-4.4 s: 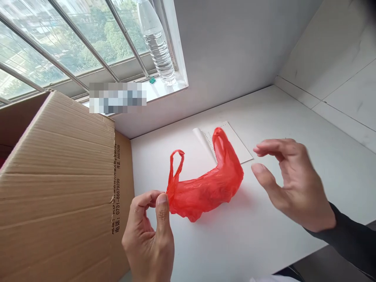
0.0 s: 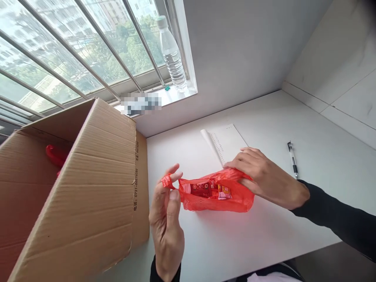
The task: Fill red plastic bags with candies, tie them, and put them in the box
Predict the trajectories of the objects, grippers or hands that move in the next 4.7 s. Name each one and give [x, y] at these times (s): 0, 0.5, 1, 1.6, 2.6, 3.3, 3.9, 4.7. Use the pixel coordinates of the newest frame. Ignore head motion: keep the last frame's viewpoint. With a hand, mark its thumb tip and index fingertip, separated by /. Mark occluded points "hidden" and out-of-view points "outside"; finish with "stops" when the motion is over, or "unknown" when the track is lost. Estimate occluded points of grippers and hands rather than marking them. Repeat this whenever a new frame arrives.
red plastic bag with candies: [216, 192] [224, 201] [226, 206] [215, 201] [216, 193] [209, 191] [206, 195] [203, 193]
left hand: [173, 191]/[181, 183] [185, 167]/[189, 170] [220, 178]/[221, 190] [202, 172]/[209, 173] [198, 183]/[207, 174] [181, 207]/[185, 195] [184, 189]/[187, 208] [187, 185]/[173, 182]
right hand: [235, 173]/[223, 168] [242, 173]/[236, 172] [212, 176]/[210, 172] [211, 174]/[203, 174] [205, 163]/[198, 169] [223, 166]/[224, 170] [217, 165]/[221, 175] [204, 179]/[199, 168]

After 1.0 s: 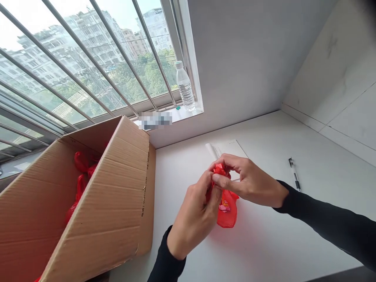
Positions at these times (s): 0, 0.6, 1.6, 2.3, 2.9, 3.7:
red plastic bag with candies: [226, 205] [217, 200] [219, 199] [213, 199] [210, 201] [208, 203]
left hand: [221, 182]/[222, 192] [207, 176]/[212, 178] [203, 189]/[211, 181] [187, 213]/[191, 201] [190, 194]/[193, 212] [193, 193]/[180, 190]
right hand: [215, 180]/[213, 177] [213, 176]/[207, 176] [210, 172]/[204, 177] [226, 176]/[227, 180] [220, 174]/[224, 184] [209, 188]/[205, 178]

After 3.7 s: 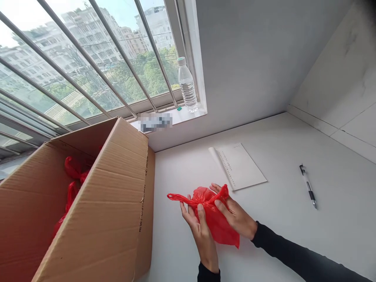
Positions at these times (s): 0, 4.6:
left hand: [198, 206]/[183, 201] [195, 253]/[201, 251]
right hand: [216, 200]/[210, 187] [304, 279]/[294, 270]

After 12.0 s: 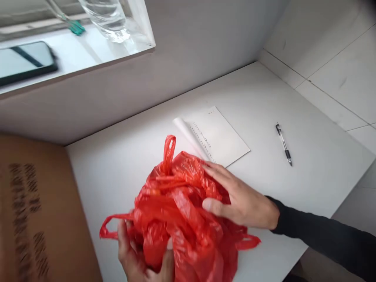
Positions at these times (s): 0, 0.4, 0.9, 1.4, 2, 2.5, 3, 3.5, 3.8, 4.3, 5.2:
bunch of red plastic bags: [182, 219] [197, 224] [173, 197] [146, 189] [146, 194] stops
red plastic bag with candies: hidden hidden hidden [268, 237] [255, 254] [257, 274] outside outside hidden outside outside
left hand: [168, 238]/[115, 230] outside [214, 254]/[199, 240] [208, 222]/[204, 198] [230, 268]/[227, 261] outside/[229, 277] outside unknown
right hand: [204, 205]/[198, 164] [245, 183]/[230, 167] [233, 193]/[223, 170] [285, 214]/[274, 216] [263, 210]/[255, 214] [276, 232]/[266, 225] [323, 225]/[297, 224] [350, 221]/[320, 204] unknown

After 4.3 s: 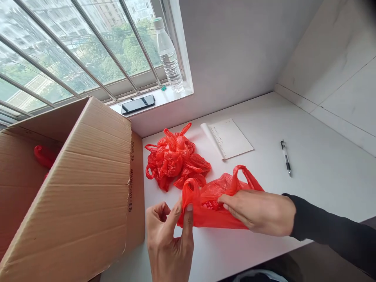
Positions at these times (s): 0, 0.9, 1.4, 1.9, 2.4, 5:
red plastic bag with candies: [216, 205] [210, 207] [215, 210] [214, 212] [214, 214] [222, 213]
left hand: [190, 210]/[191, 205] [193, 220]/[179, 203] [194, 206]/[192, 225] [194, 211]/[199, 204] unknown
right hand: [232, 210]/[234, 218] [223, 197]/[214, 188] [222, 194]/[218, 179] [224, 203]/[218, 202] [213, 206]/[217, 209] [230, 200]/[218, 195]

